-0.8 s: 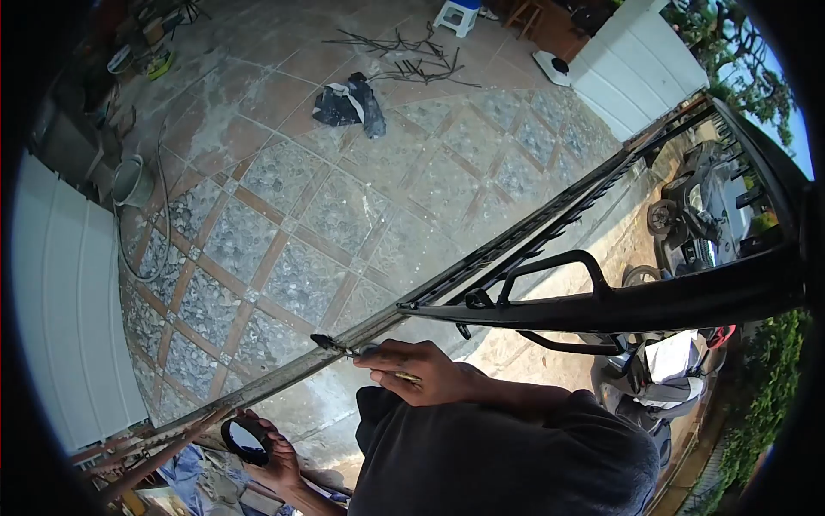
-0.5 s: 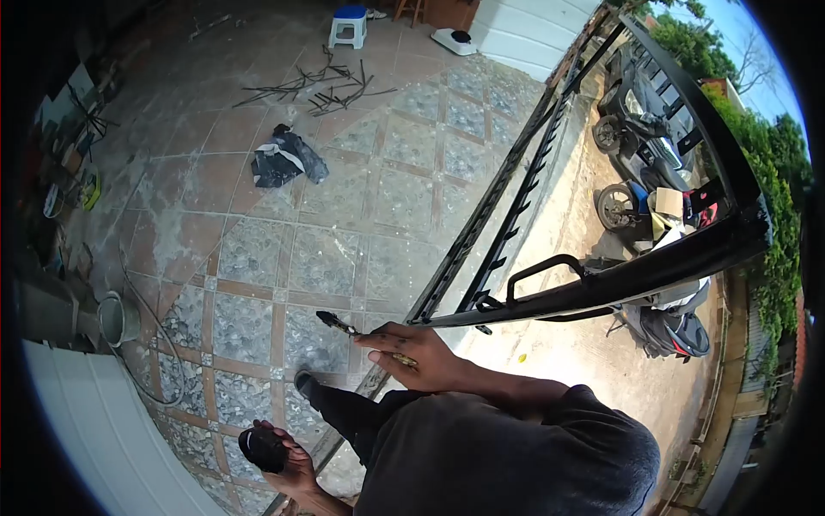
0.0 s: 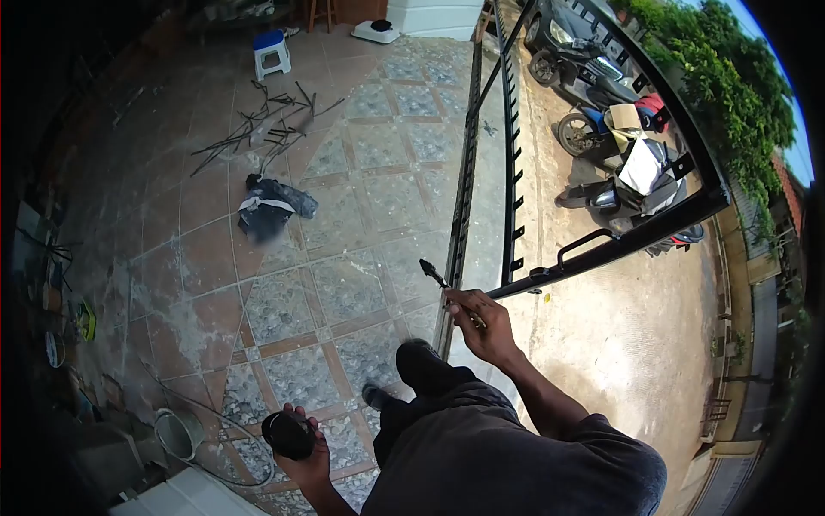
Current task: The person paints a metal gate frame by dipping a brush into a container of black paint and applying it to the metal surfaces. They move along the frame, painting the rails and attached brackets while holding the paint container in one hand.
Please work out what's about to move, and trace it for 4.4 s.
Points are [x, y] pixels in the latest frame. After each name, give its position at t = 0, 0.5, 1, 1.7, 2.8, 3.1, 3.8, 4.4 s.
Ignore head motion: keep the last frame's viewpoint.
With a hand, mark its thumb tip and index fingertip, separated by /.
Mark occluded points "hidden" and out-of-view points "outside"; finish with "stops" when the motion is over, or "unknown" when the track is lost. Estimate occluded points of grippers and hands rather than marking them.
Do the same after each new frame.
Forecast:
small round container of black paint: [287, 435] [240, 266] [245, 144] [291, 35] outside outside outside outside
paintbrush with black bristles: [450, 292] [455, 174] [462, 111] [448, 209] [449, 101] [456, 83] [468, 49] hidden
left hand: [275, 431]/[283, 406] [233, 258]/[249, 240] [241, 138]/[260, 130] [290, 32]/[305, 32] outside outside outside outside
right hand: [454, 307]/[449, 291] [456, 181]/[456, 171] [459, 108]/[460, 105] [451, 209]/[454, 216] [451, 98]/[454, 105] [435, 102]/[435, 108] [470, 47]/[472, 52] [455, 58]/[455, 62]

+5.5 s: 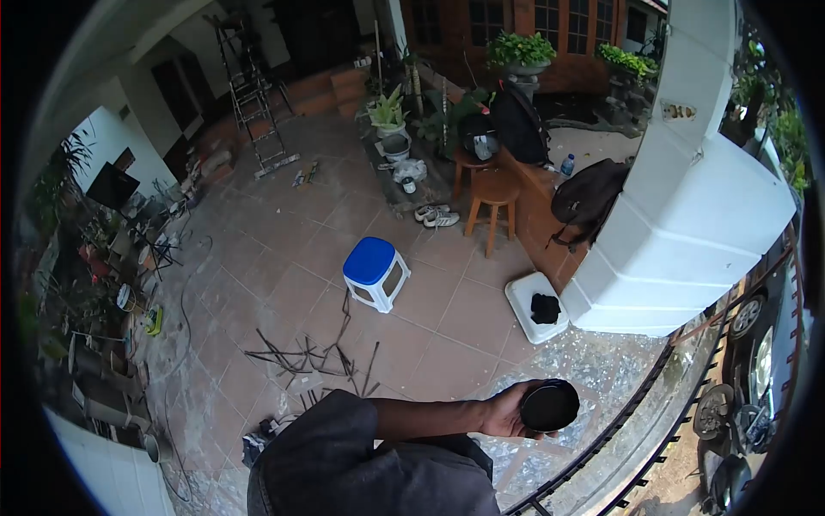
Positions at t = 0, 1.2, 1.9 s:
small round container of black paint: [548, 406] [353, 329] [388, 314]
paintbrush with black bristles: hidden [549, 359] [413, 317]
left hand: [544, 381]/[566, 406] [338, 315]/[364, 317] [370, 292]/[401, 299]
right hand: [559, 515]/[558, 515] [558, 363]/[563, 358] [400, 318]/[413, 311]

